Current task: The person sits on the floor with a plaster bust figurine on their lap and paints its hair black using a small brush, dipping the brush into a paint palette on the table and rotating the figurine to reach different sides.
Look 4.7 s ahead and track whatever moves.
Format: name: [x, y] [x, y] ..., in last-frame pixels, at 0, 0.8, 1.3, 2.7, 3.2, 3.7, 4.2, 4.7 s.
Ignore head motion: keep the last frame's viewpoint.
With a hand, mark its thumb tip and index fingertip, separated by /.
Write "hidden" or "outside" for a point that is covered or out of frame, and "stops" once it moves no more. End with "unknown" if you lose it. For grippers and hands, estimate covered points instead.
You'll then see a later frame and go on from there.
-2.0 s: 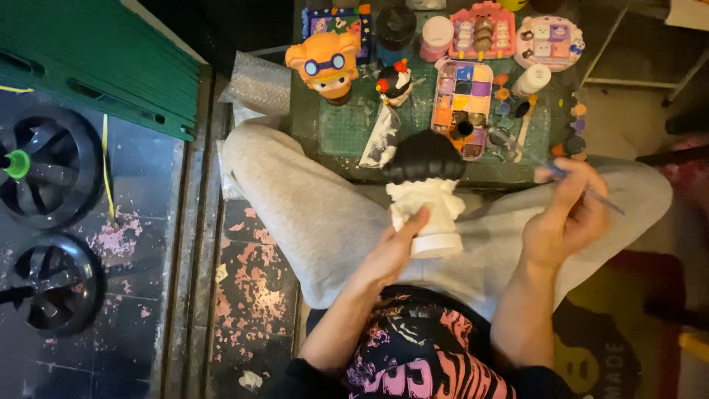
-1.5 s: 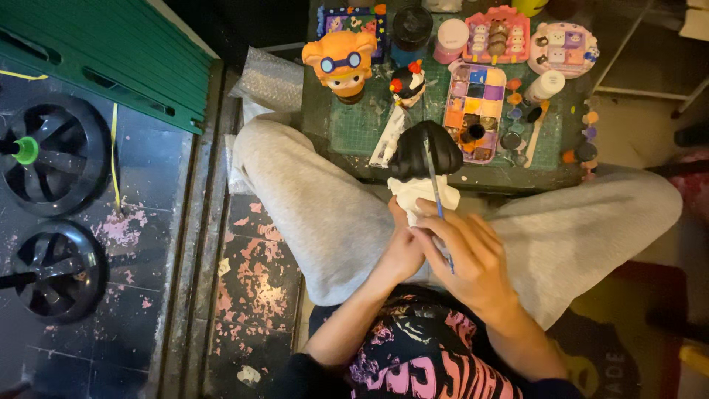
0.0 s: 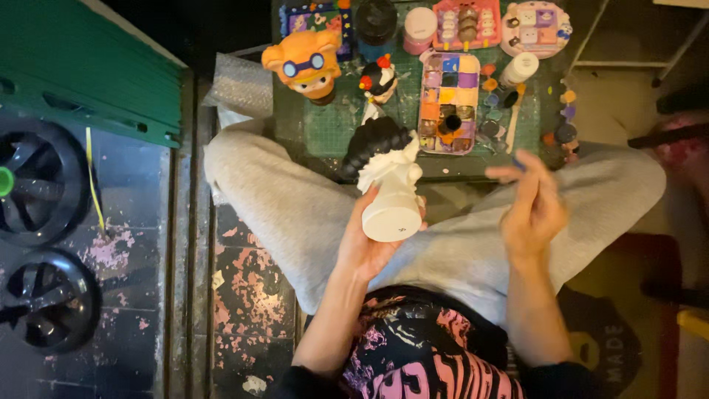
white plaster figurine with black hair: [385, 180] [394, 186] [394, 188] [391, 189] [392, 189] [399, 192] [415, 202] [416, 201]
thin blue-handled paintbrush: [521, 166] [494, 113] [491, 112] [491, 146] [496, 148] [559, 202] [547, 251] [505, 237]
left hand: [372, 185]/[408, 179] [386, 192]/[414, 190] [386, 193]/[413, 192] [389, 203]/[400, 189] [390, 203]/[402, 190] [399, 219]/[403, 194] [418, 232]/[429, 208] [424, 233]/[428, 207]
right hand: [522, 172]/[519, 157] [472, 108]/[473, 108] [474, 104]/[474, 108] [474, 134]/[473, 129] [479, 134]/[476, 131] [593, 210]/[577, 206] [580, 269]/[569, 249] [506, 236]/[501, 223]

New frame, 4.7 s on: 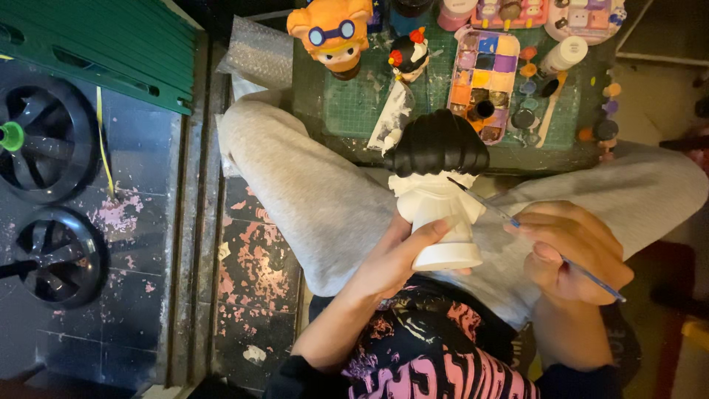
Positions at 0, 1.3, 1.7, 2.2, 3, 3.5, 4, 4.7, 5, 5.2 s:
thin blue-handled paintbrush: [534, 237] [541, 225] [570, 227] [535, 234] [527, 235] [521, 239] [551, 241] [526, 244] [529, 247] [537, 241]
left hand: [442, 224]/[448, 198] [430, 214]/[459, 209] [430, 213]/[465, 223] [436, 219]/[460, 209] [440, 222]/[460, 204] [443, 224]/[459, 204] [449, 233]/[451, 201] [451, 235]/[447, 198] stops
right hand: [536, 237]/[529, 222] [552, 233]/[541, 215] [579, 227]/[560, 213] [547, 235]/[535, 223] [527, 224]/[523, 224] [519, 231]/[516, 230] [553, 241]/[557, 227] [512, 250]/[525, 230] [511, 253]/[522, 232] [533, 240]/[538, 225]

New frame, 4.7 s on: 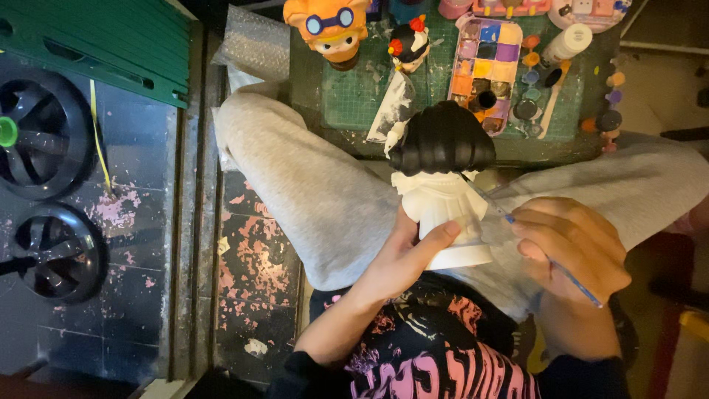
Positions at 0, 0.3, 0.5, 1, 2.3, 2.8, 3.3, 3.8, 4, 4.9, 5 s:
white plaster figurine with black hair: [444, 185] [444, 186] [444, 186] [448, 196] [449, 192] [460, 184] [467, 200] [469, 202] stops
thin blue-handled paintbrush: [528, 237] [531, 240] [540, 234] [596, 217] [544, 251] [589, 270] [582, 268] [582, 267] [582, 267] [584, 275] [586, 276]
left hand: [452, 228]/[448, 191] [452, 229]/[446, 193] [452, 230]/[445, 192] [436, 225]/[457, 200] [447, 229]/[456, 197] [476, 219]/[468, 205] [479, 238]/[425, 208] [485, 239]/[459, 224] [481, 241]/[437, 217] [490, 243]/[451, 222] [486, 245]/[433, 214]
right hand: [514, 243]/[528, 223] [513, 246]/[525, 226] [535, 233]/[541, 218] [616, 216]/[599, 208] [548, 247]/[552, 239] [589, 261]/[585, 254] [566, 260]/[573, 255] [571, 258]/[575, 259] [570, 258]/[574, 261] [571, 265]/[577, 264] [574, 263]/[577, 264]

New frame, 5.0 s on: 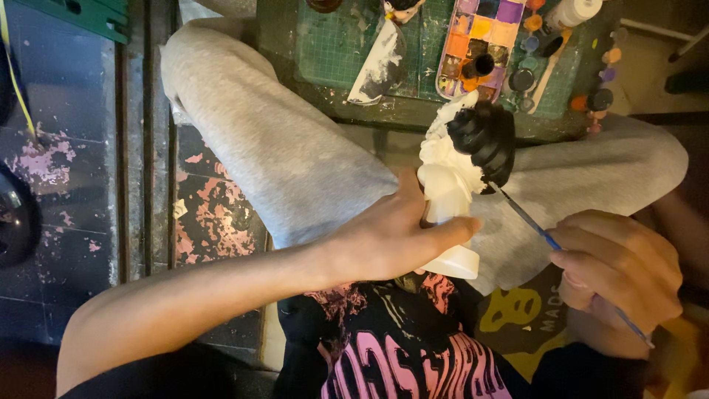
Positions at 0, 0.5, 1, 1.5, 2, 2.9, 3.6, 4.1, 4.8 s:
thin blue-handled paintbrush: [568, 263] [567, 265] [567, 269] [582, 279] [571, 265] [600, 265] [589, 256] [567, 262] [565, 254]
left hand: [473, 228]/[415, 189] [476, 229]/[413, 187] [475, 228]/[422, 190] [470, 223]/[429, 194] [464, 225]/[432, 177] [466, 224]/[455, 205] [477, 228]/[448, 192] [479, 229]/[435, 183] [478, 230]/[445, 188]
right hand: [559, 249]/[560, 250] [558, 254]/[561, 253] [556, 253]/[562, 253] [558, 266]/[564, 260] [582, 257]/[574, 256] [597, 253]/[595, 251] [552, 250]/[571, 233] [548, 266]/[567, 250] [546, 244]/[563, 242]

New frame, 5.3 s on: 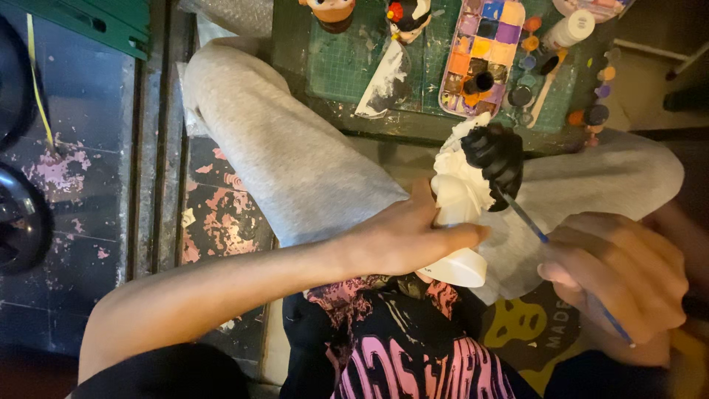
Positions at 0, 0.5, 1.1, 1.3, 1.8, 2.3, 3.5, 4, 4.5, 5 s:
white plaster figurine with black hair: [469, 199] [470, 199] [435, 191] [424, 191] [427, 185] [429, 186] [435, 178] [445, 179] [450, 183] [449, 184]
thin blue-handled paintbrush: [562, 259] [581, 268] [628, 153] [537, 97] [525, 88] [523, 86] [616, 170] [584, 203] [591, 198] [606, 225]
left hand: [482, 234]/[450, 197] [484, 235]/[448, 200] [447, 211]/[444, 196] [433, 202]/[433, 189] [437, 197]/[441, 190] [442, 199]/[439, 188] [447, 209]/[425, 172] [454, 221]/[410, 175] [458, 228]/[406, 173] [457, 217]/[420, 181]
right hand: [545, 257]/[552, 251] [546, 271]/[565, 257] [615, 148]/[601, 152] [544, 93]/[542, 94] [506, 73]/[509, 72] [508, 68]/[512, 67] [659, 164]/[636, 170] [598, 202]/[584, 196] [608, 193]/[594, 191] [629, 220]/[616, 215]

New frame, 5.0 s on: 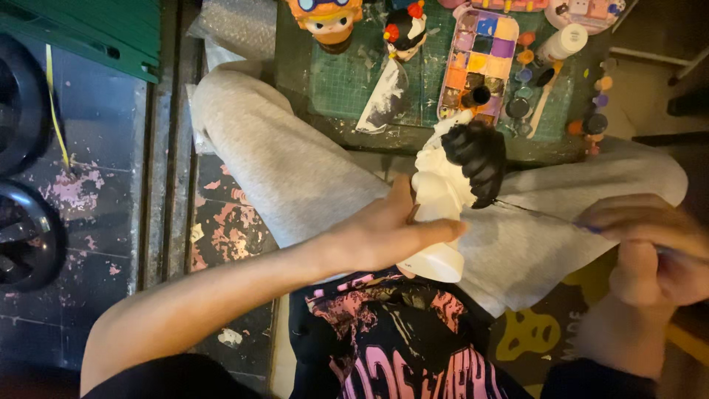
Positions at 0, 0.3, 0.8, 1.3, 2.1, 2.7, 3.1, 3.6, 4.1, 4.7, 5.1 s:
white plaster figurine with black hair: [450, 196] [446, 193] [455, 180] [442, 215] [416, 196] [415, 191] [417, 187] [416, 186] [414, 181] [412, 172] [409, 172]
thin blue-handled paintbrush: [609, 234] [627, 223] [624, 241] [627, 299] [591, 284] [569, 261] [567, 259] [575, 268] [587, 287] [562, 299] [566, 292]
left hand: [457, 229]/[421, 194] [453, 227]/[432, 183] [426, 232]/[407, 172] [430, 229]/[420, 174] [385, 160]/[408, 169] [405, 165]/[439, 163] [406, 177]/[442, 166] [406, 179]/[438, 166] [417, 170]/[447, 144] [402, 168]/[460, 132] [395, 166]/[461, 131]
right hand: [632, 229]/[618, 223] [664, 236]/[643, 227] [697, 253]/[659, 246] [695, 317]/[634, 292] [645, 299]/[618, 285] [616, 266]/[582, 258] [607, 264]/[576, 256] [614, 276]/[582, 264] [627, 299]/[602, 279] [579, 315]/[564, 287] [572, 310]/[561, 284]

